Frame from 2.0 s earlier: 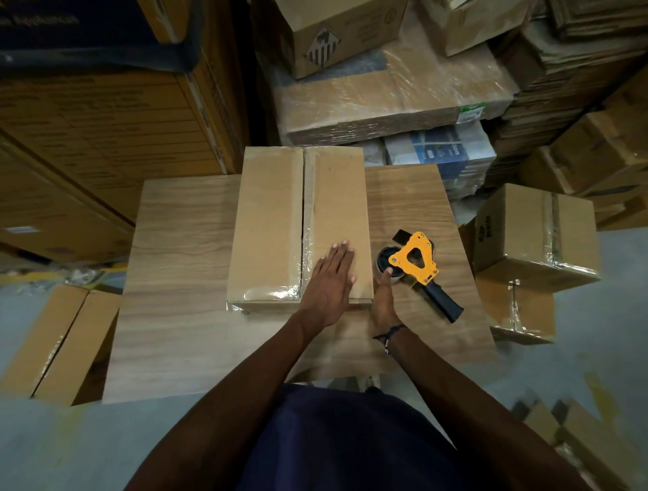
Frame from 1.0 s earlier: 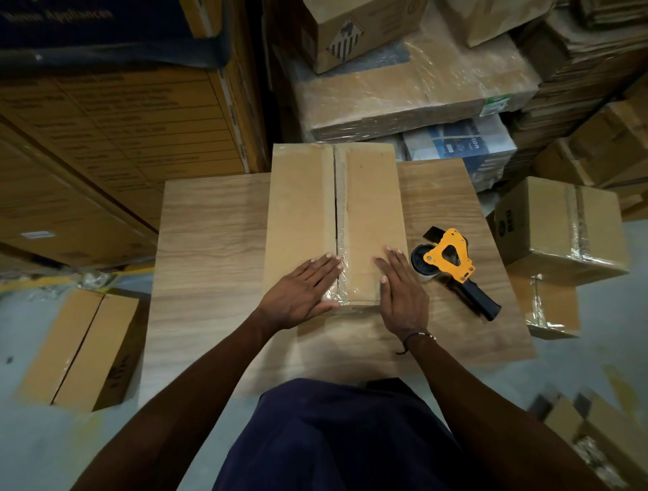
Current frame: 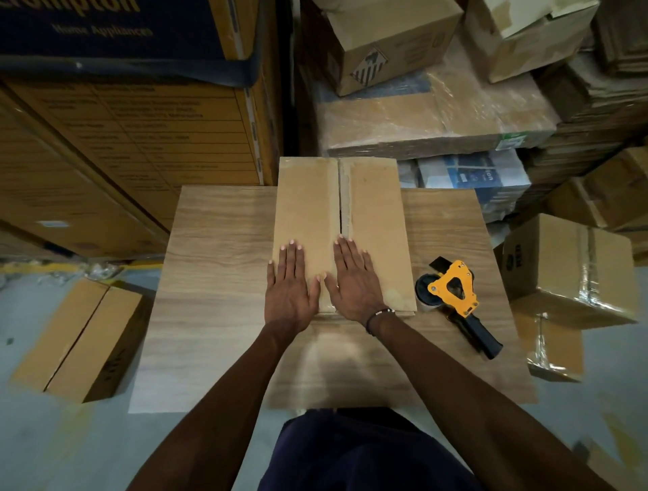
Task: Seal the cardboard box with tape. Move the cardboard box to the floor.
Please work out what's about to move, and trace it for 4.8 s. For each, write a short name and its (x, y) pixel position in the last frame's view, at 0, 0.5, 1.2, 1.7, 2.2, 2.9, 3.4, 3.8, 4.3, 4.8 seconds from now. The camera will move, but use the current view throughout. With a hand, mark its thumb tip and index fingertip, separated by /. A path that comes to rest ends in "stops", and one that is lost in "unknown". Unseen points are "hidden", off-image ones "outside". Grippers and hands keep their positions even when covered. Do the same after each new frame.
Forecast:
pale tan cardboard box: (342, 233) (345, 234) (345, 237) (343, 235) (364, 215) outside outside outside outside (624, 371)
left hand: (314, 277)/(296, 250) (315, 277)/(297, 251) (302, 239)/(267, 229) (303, 222)/(296, 222) (298, 204)/(293, 191) (595, 329)/(602, 291) outside outside outside/(625, 350) (592, 352)/(574, 341)
right hand: (327, 273)/(339, 244) (341, 336)/(345, 296) (379, 227)/(400, 208) (381, 213)/(392, 202) (421, 208)/(446, 186) outside outside outside outside outside

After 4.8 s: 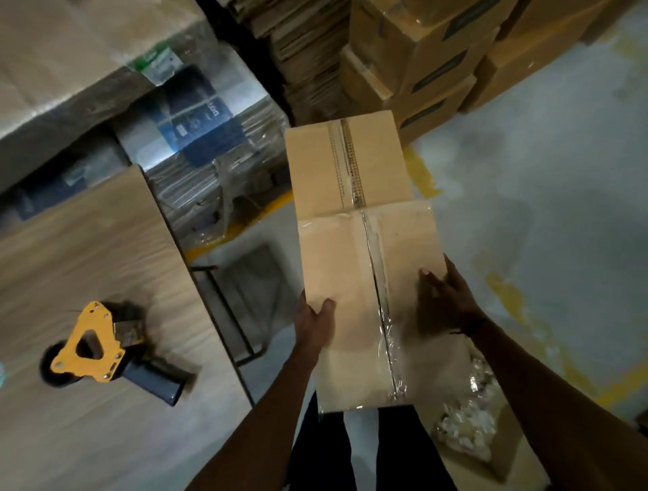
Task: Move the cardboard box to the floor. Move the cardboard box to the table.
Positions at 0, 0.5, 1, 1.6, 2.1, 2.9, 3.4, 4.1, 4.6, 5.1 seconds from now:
pale tan cardboard box: (377, 302) (374, 303) (371, 290) (368, 292) (366, 289) (372, 295) stops
left hand: (333, 302)/(323, 292) (335, 301)/(326, 296) (331, 293)/(324, 287) (327, 290)/(324, 289) (327, 285)/(322, 280) (316, 289)/(298, 289) (196, 425)/(183, 413) outside outside outside
right hand: (422, 273)/(428, 256) (418, 273)/(416, 260) (413, 261)/(414, 249) (406, 262)/(409, 253) (405, 257)/(405, 256) (404, 267)/(411, 248) (255, 372)/(259, 343) outside outside outside

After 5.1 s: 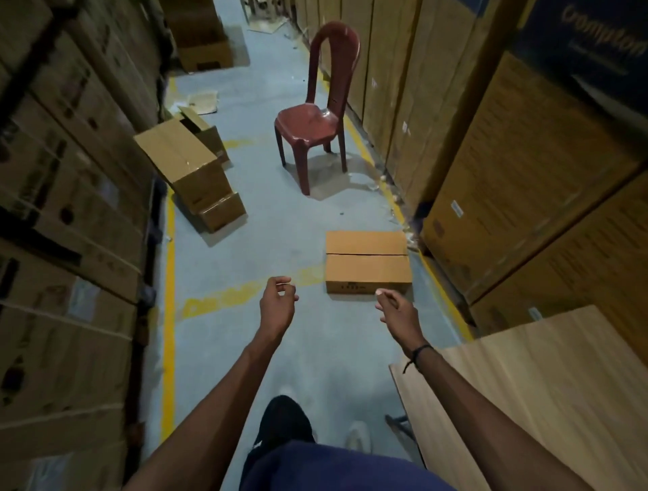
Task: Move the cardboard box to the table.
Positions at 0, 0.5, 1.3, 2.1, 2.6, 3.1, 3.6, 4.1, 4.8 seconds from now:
orange-brown cardboard box: (367, 259) (367, 259) (367, 259) (369, 256) (368, 224) (368, 164) (376, 151) (377, 279) outside
left hand: (289, 286)/(290, 283) (294, 197)/(296, 197) (360, 206)/(355, 202) (362, 240)/(359, 238) (361, 206)/(359, 205) (357, 141)/(362, 144) (369, 113)/(382, 118) (386, 211)/(408, 212) (579, 398)/(600, 389)
right hand: (376, 292)/(374, 293) (363, 233)/(362, 238) (382, 240)/(387, 255) (362, 267)/(371, 282) (370, 239)/(381, 252) (368, 176)/(387, 197) (371, 179)/(396, 196) (341, 333)/(365, 384) outside

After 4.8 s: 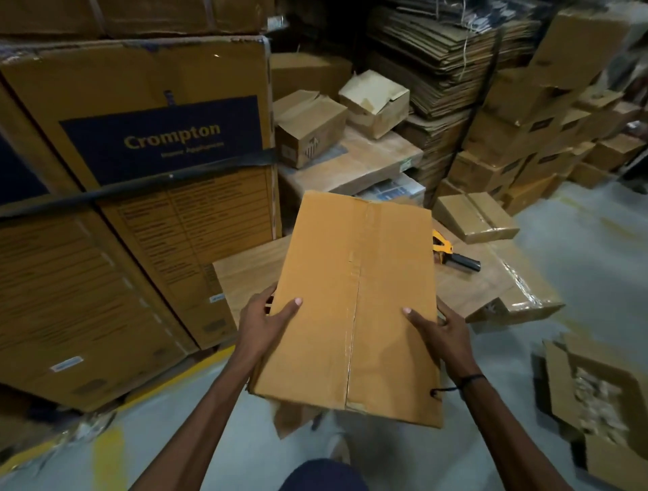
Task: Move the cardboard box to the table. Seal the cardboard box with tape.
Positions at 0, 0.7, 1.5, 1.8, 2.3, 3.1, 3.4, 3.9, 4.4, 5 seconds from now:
orange-brown cardboard box: (356, 302) (360, 270) (353, 268) (350, 264) (340, 253) (329, 253) (327, 257) (332, 258) (373, 250) (377, 248)
yellow and black tape dispenser: (443, 246) (443, 246) (443, 246) (443, 246) (443, 246) (439, 244) (430, 254) (427, 217) (407, 182) (379, 203)
left hand: (297, 297)/(286, 282) (331, 266)/(313, 264) (373, 290)/(345, 292) (349, 286)/(322, 279) (313, 259)/(294, 249) (430, 228)/(418, 216) (430, 237)/(414, 223) (430, 245)/(416, 231) (462, 227)/(444, 220) (375, 231)/(378, 228)
right hand: (408, 311)/(419, 294) (404, 264)/(405, 255) (370, 235)/(362, 217) (382, 242)/(379, 221) (384, 251)/(390, 230) (458, 253)/(464, 245) (450, 266)/(451, 262) (449, 223)/(449, 229) (430, 172)/(430, 193) (404, 189)/(396, 209)

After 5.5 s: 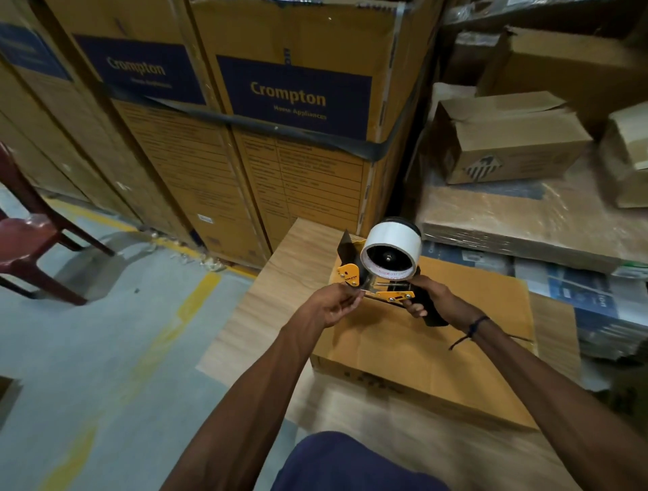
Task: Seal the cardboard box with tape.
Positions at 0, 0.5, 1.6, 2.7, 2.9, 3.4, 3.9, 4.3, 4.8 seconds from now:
orange-brown cardboard box: (425, 324) (425, 324) (425, 324) (428, 331) (427, 326) (419, 324) (416, 322) (407, 317) (391, 309)
yellow and black tape dispenser: (385, 271) (380, 278) (400, 287) (401, 289) (403, 292) (455, 306) (527, 326) (541, 326) (520, 323)
left hand: (359, 296)/(359, 291) (343, 287)/(345, 286) (320, 289)/(306, 279) (370, 312)/(355, 282) (372, 313)/(355, 283) (432, 334)/(405, 307) (440, 337)/(414, 302) (538, 369)/(468, 324) (496, 363)/(448, 319)
right hand: (403, 277)/(399, 291) (402, 285)/(410, 310) (424, 292)/(440, 317) (422, 297)/(426, 310) (429, 300)/(432, 304) (481, 323)/(474, 312) (552, 339)/(539, 332) (545, 317)/(559, 345) (524, 325)/(538, 348)

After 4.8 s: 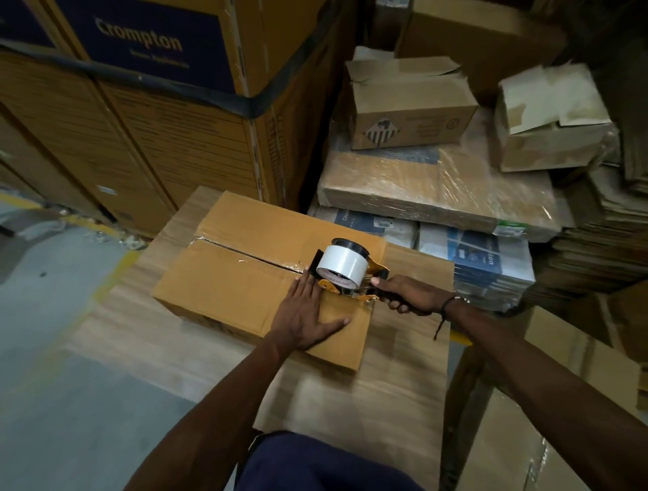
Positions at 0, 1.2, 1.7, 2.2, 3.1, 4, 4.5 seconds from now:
yellow and black tape dispenser: (346, 272) (404, 291) (403, 296) (404, 293) (426, 302) (418, 314) (418, 314)
left hand: (348, 315)/(319, 278) (368, 321)/(359, 281) (373, 333)/(363, 290) (373, 332)/(363, 287) (372, 333)/(363, 288) (362, 325)/(364, 287) (300, 311)/(301, 276)
right hand: (371, 277)/(385, 298) (432, 332)/(437, 306) (438, 331)/(439, 319) (440, 327)/(439, 317) (420, 349)/(431, 347) (365, 289)/(363, 286) (344, 270)/(379, 261)

